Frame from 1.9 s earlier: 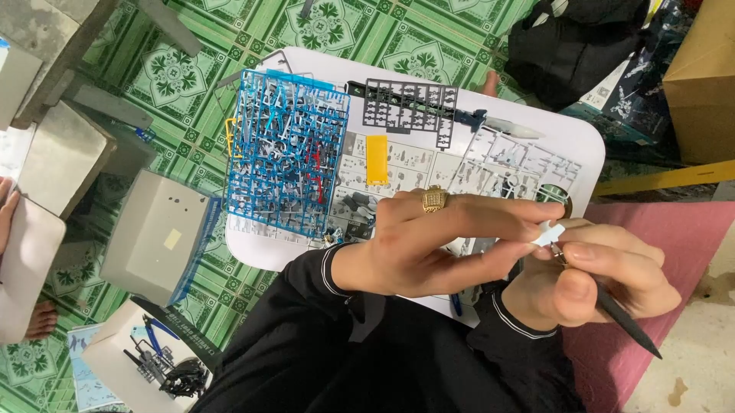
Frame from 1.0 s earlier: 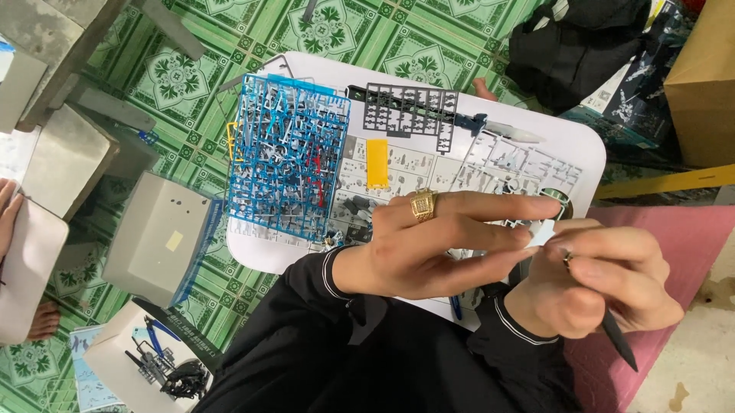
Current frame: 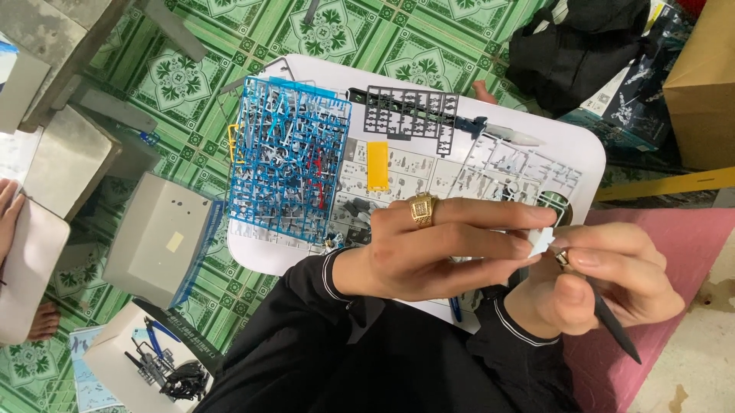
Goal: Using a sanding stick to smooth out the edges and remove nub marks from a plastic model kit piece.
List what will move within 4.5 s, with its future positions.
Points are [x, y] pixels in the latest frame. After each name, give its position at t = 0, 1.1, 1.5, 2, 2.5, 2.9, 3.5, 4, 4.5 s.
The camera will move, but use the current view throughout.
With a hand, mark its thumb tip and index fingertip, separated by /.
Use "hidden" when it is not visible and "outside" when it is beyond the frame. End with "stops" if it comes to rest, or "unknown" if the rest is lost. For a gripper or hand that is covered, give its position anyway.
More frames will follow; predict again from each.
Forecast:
small pale blue plastic model piece: [540, 240] [548, 226] [547, 222] [553, 225] [556, 223] [552, 226] [549, 224] [540, 222] [539, 214]
black hobby knife: [598, 305] [600, 301] [591, 299] [592, 297] [601, 291] [598, 301] [584, 297] [635, 296] hidden
left hand: [522, 263]/[520, 252] [528, 254]/[524, 236] [528, 253]/[527, 227] [536, 261]/[535, 236] [530, 246]/[535, 227] [524, 241]/[527, 222] [521, 238]/[522, 221] [518, 239]/[515, 221] [530, 222]/[517, 215]
right hand: [570, 284]/[586, 264] [572, 272]/[586, 252] [568, 265]/[580, 248] [577, 267]/[582, 244] [588, 272]/[583, 240] [585, 283]/[588, 256] [567, 279]/[569, 253] [660, 306]/[633, 257] [600, 237]/[600, 245]

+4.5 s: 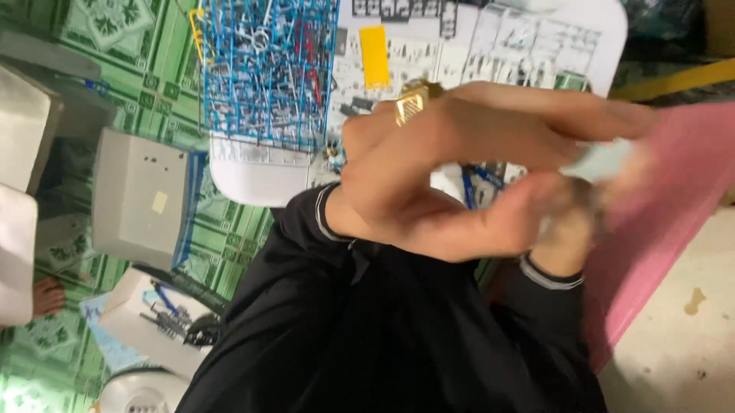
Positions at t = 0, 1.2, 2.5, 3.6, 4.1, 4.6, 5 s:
small pale blue plastic model piece: [599, 161] [432, 171] [425, 179] hidden hidden hidden hidden
gray sanding stick: hidden [555, 177] [455, 191] [432, 177] [450, 184] stops
left hand: [581, 174]/[560, 166] [420, 182]/[418, 169] [422, 189]/[418, 179] [424, 191]/[426, 184] [437, 182]/[435, 173] [433, 183]/[447, 169] [439, 184]/[449, 171]
right hand: [652, 151]/[649, 160] [550, 189]/[562, 154] [455, 207]/[462, 168] [436, 205]/[434, 171] [465, 189]/[445, 163] stops

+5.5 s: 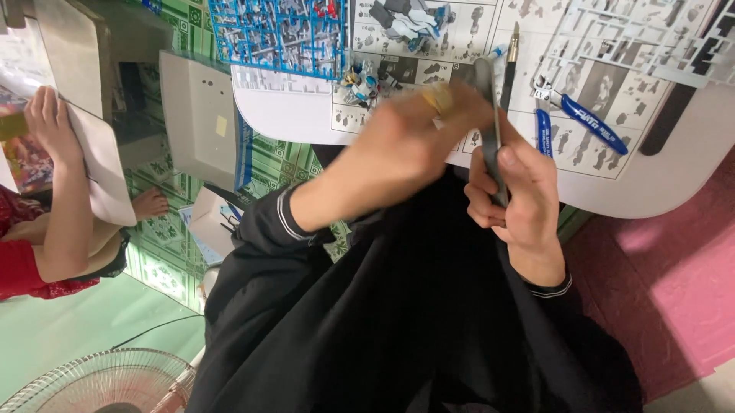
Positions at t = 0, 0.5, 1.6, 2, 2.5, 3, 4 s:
small pale blue plastic model piece: hidden hidden [424, 169] [435, 163] [446, 141] [434, 126] [435, 153]
gray sanding stick: [490, 138] [498, 135] [511, 196] [498, 187] [497, 168] [479, 159] [515, 150]
left hand: [467, 137]/[485, 115] [466, 135]/[492, 120] [419, 185]/[397, 164] [434, 173]/[420, 162] [440, 145]/[428, 135] [433, 135]/[421, 128] [433, 160]/[419, 152]
right hand: [504, 148]/[483, 105] [509, 144]/[492, 97] [502, 222]/[524, 173] [491, 210]/[500, 167] [495, 197]/[494, 152] [480, 186]/[475, 142] [503, 191]/[524, 127]

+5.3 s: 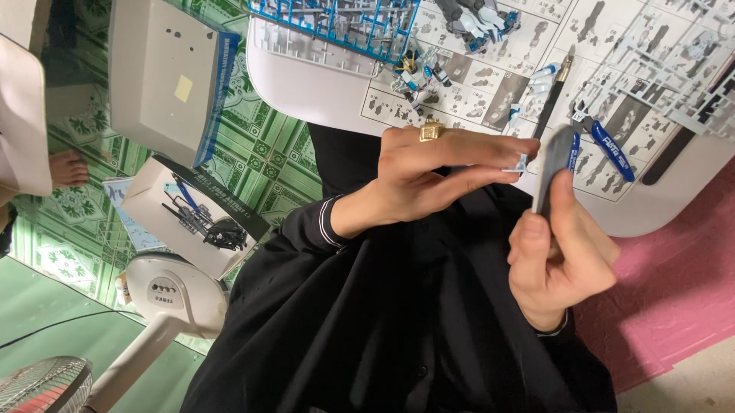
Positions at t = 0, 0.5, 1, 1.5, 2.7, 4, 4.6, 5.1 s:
small pale blue plastic model piece: [518, 164] [512, 163] [506, 168] [506, 179] [520, 168] [506, 171] [513, 162] [514, 145]
gray sanding stick: [551, 187] [535, 191] [527, 189] [558, 204] [533, 209] [555, 206] [544, 203] [546, 202]
left hand: [505, 183]/[507, 164] [500, 181]/[504, 174] [495, 187]/[500, 184] [498, 197]/[493, 188] [499, 184]/[501, 171] [495, 190]/[490, 167] [490, 168]/[502, 154] [489, 150]/[509, 136]
right hand: [534, 214]/[560, 170] [524, 213]/[540, 174] [521, 209]/[532, 175] [536, 222]/[579, 173] [519, 220]/[551, 188] [538, 222]/[585, 180] [530, 220]/[569, 177] [532, 218]/[570, 176]

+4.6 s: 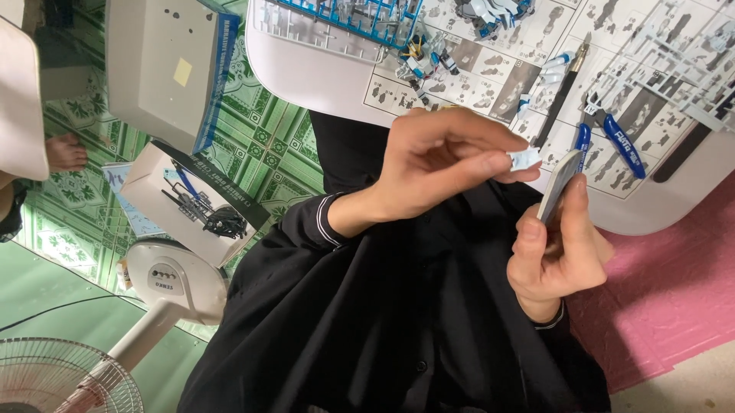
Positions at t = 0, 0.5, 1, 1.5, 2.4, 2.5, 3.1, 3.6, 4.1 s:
small pale blue plastic model piece: [524, 158] [526, 140] [542, 152] [545, 153] [523, 152] [519, 157] [482, 142] [490, 123] [480, 128]
gray sanding stick: [554, 201] [556, 199] [557, 185] [573, 184] [536, 187] [531, 178] [518, 137] [519, 130] [502, 129]
left hand: [499, 164]/[513, 149] [499, 144]/[521, 130] [521, 159]/[542, 138] [528, 177]/[537, 145] [520, 157]/[525, 143] [512, 155]/[518, 147] [477, 135]/[483, 135] [486, 119]/[496, 119] [467, 136]/[476, 128]
right hand: [538, 218]/[581, 174] [540, 217]/[582, 173] [539, 203]/[579, 161] [555, 208]/[594, 168] [531, 201]/[549, 168] [524, 197]/[541, 164] [511, 167]/[519, 120] [510, 157]/[523, 109] [491, 163]/[508, 123]

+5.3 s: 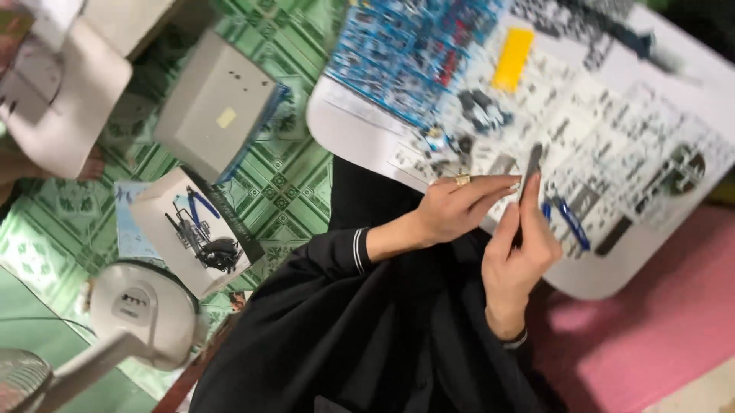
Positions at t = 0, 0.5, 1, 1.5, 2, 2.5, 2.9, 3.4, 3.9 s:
small pale blue plastic model piece: [516, 186] [519, 192] [520, 194] [518, 179] [509, 184] [502, 176] stops
gray sanding stick: [527, 189] [561, 201] [553, 188] [532, 200] [517, 198] [508, 191] [514, 178] [511, 173] [517, 191]
left hand: [505, 189]/[513, 180] [513, 199]/[519, 184] [512, 192]/[522, 182] [505, 192]/[508, 181] [502, 196]/[501, 183] [501, 191]/[498, 178] [502, 191]/[500, 179] [496, 188]/[493, 178] [497, 186]/[495, 172]
right hand: [519, 211]/[528, 182] [550, 210]/[541, 181] [527, 202]/[519, 189] [527, 216]/[540, 174] [513, 212]/[529, 175] [504, 205]/[522, 173] [507, 194]/[523, 165] [504, 189]/[518, 160] [514, 203]/[528, 176]

